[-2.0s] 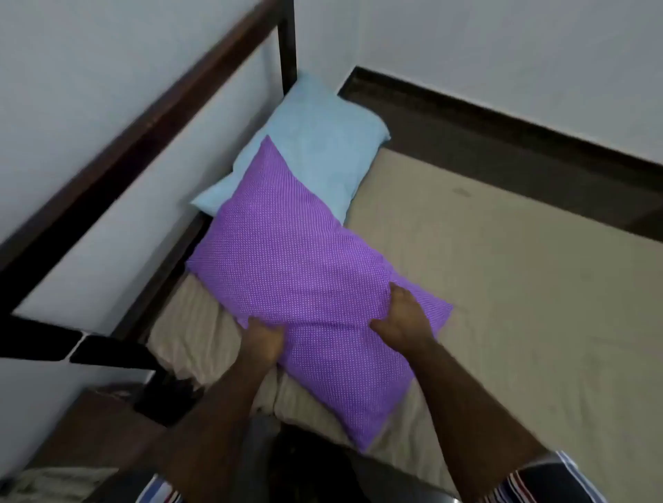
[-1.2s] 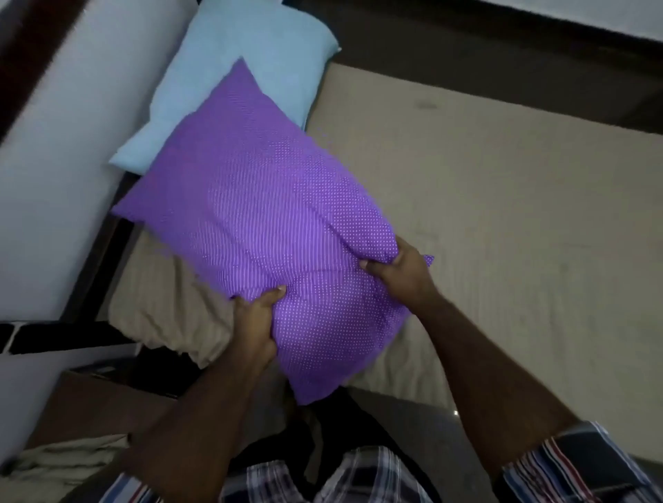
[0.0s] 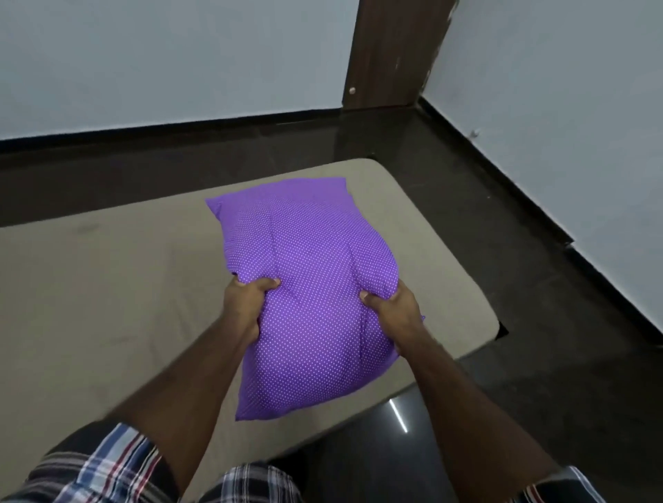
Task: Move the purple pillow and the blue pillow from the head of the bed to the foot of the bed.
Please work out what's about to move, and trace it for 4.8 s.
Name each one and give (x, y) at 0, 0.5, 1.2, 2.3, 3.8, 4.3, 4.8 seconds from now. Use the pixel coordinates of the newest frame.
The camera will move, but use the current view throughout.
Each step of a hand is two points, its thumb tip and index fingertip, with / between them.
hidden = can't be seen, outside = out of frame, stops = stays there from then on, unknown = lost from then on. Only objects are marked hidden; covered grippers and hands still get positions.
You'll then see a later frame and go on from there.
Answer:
purple dotted pillow: (311, 285) (366, 217) (357, 169) stops
left hand: (282, 284)/(268, 267) (361, 187)/(343, 181) (393, 235)/(373, 216) (58, 450)/outside outside outside outside
right hand: (359, 292)/(377, 275) (417, 196)/(426, 188) (412, 223)/(417, 203) (135, 416)/(131, 362) outside outside outside

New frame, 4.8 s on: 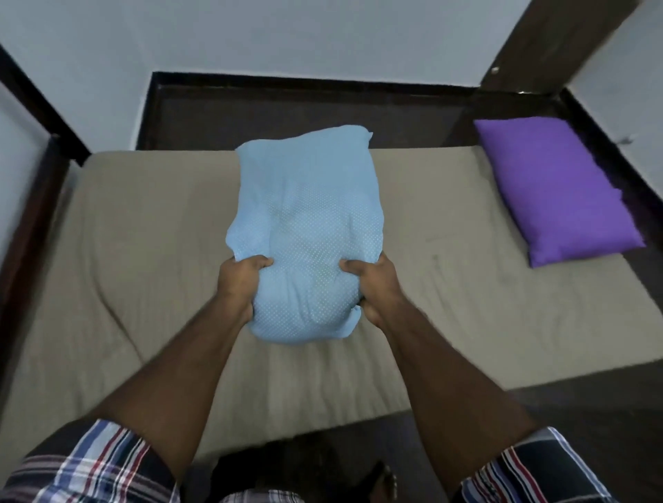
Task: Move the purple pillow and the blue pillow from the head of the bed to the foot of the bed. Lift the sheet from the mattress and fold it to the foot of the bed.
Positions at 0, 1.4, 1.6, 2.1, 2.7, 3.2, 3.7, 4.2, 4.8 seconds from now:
light blue pillow: (307, 233) (631, 267) (618, 271) stops
khaki bed sheet: (404, 270) (404, 270) (404, 270) (404, 270) (404, 270) (404, 270) (404, 270) (248, 271) (238, 310)
left hand: (274, 262)/(270, 254) outside/(640, 317) outside/(662, 344) outside/(661, 295) (604, 400)/(573, 368) outside outside outside (10, 457)/(25, 474)
right hand: (337, 267)/(347, 247) outside outside outside (634, 395)/(607, 345) outside/(419, 484) outside/(131, 492) outside/(43, 466) outside/(70, 455)

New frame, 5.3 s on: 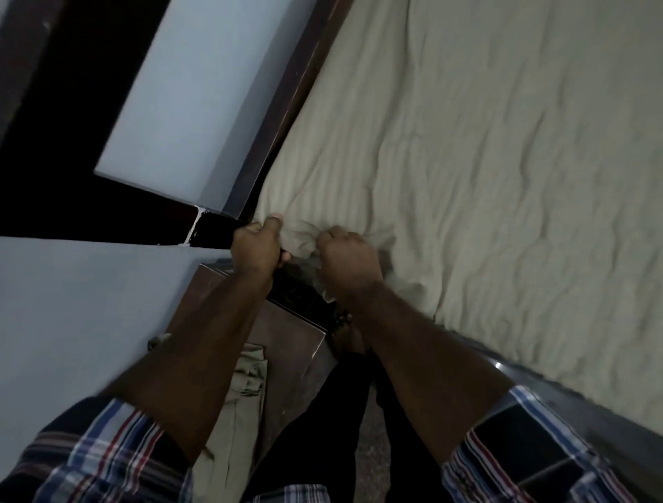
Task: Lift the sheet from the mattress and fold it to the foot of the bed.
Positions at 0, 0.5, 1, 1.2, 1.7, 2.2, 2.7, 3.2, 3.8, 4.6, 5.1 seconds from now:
khaki bed sheet: (497, 187) (658, 139) outside outside outside outside outside outside outside outside outside
left hand: (278, 215)/(279, 239) (432, 92)/(390, 81) (628, 306)/(636, 200) outside outside outside outside outside outside outside outside
right hand: (325, 260)/(327, 246) (511, 150)/(560, 96) outside outside outside outside outside outside outside outside outside

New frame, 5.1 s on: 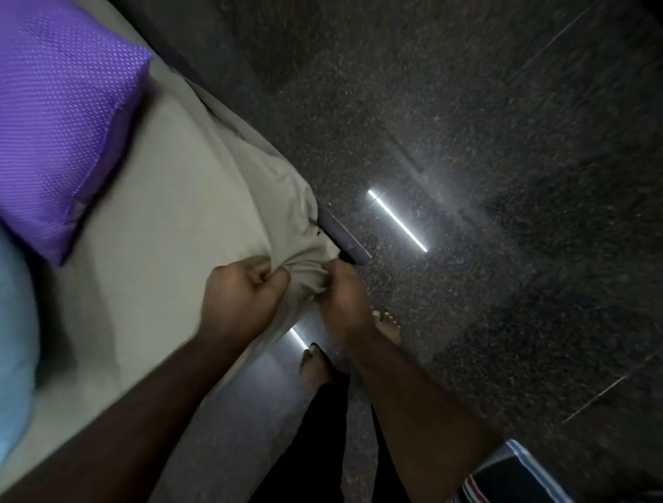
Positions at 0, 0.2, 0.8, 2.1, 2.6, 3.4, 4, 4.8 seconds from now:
purple dotted pillow: (57, 114) (57, 114) (57, 114) (57, 114) (57, 114) outside outside outside
light blue pillow: (15, 337) (15, 337) (15, 337) (15, 337) (15, 337) outside outside outside
khaki bed sheet: (166, 218) (173, 244) outside outside outside outside outside outside
left hand: (278, 268)/(248, 291) (280, 265)/(261, 292) (102, 357)/(80, 335) outside outside outside outside outside
right hand: (324, 290)/(322, 272) (315, 305)/(314, 304) (159, 406)/(173, 350) outside outside outside outside outside

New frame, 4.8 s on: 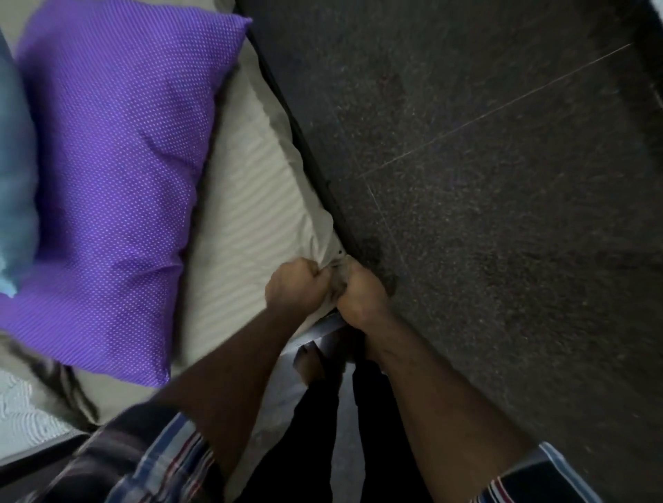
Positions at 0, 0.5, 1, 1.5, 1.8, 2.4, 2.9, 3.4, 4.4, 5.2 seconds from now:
khaki bed sheet: (254, 207) (210, 178) outside outside outside outside outside outside outside outside
left hand: (328, 267)/(314, 288) (266, 272)/(250, 301) (86, 352)/(62, 320) (201, 279)/(163, 225) (371, 111)/(293, 27) outside outside outside outside outside
right hand: (338, 290)/(342, 264) (314, 315)/(316, 316) (147, 396)/(165, 363) (230, 307)/(243, 232) (444, 107)/outside outside outside outside outside outside

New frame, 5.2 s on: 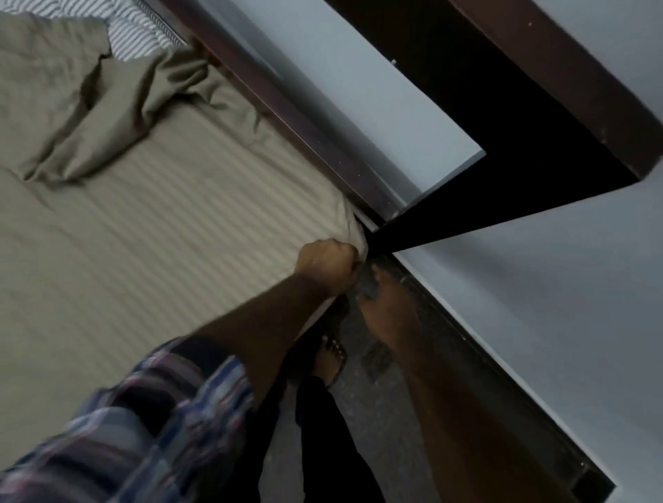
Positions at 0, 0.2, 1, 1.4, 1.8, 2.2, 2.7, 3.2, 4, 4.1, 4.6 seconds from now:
khaki bed sheet: (145, 239) (112, 240) outside outside outside outside outside outside outside outside outside
left hand: (359, 259)/(342, 263) (345, 261)/(326, 272) (182, 390)/(156, 392) (84, 385)/(94, 392) outside outside outside outside outside outside outside
right hand: (361, 294)/(373, 263) (346, 273)/(356, 255) (183, 367)/(226, 335) (118, 366)/(108, 361) outside/(51, 498) outside outside outside outside outside outside

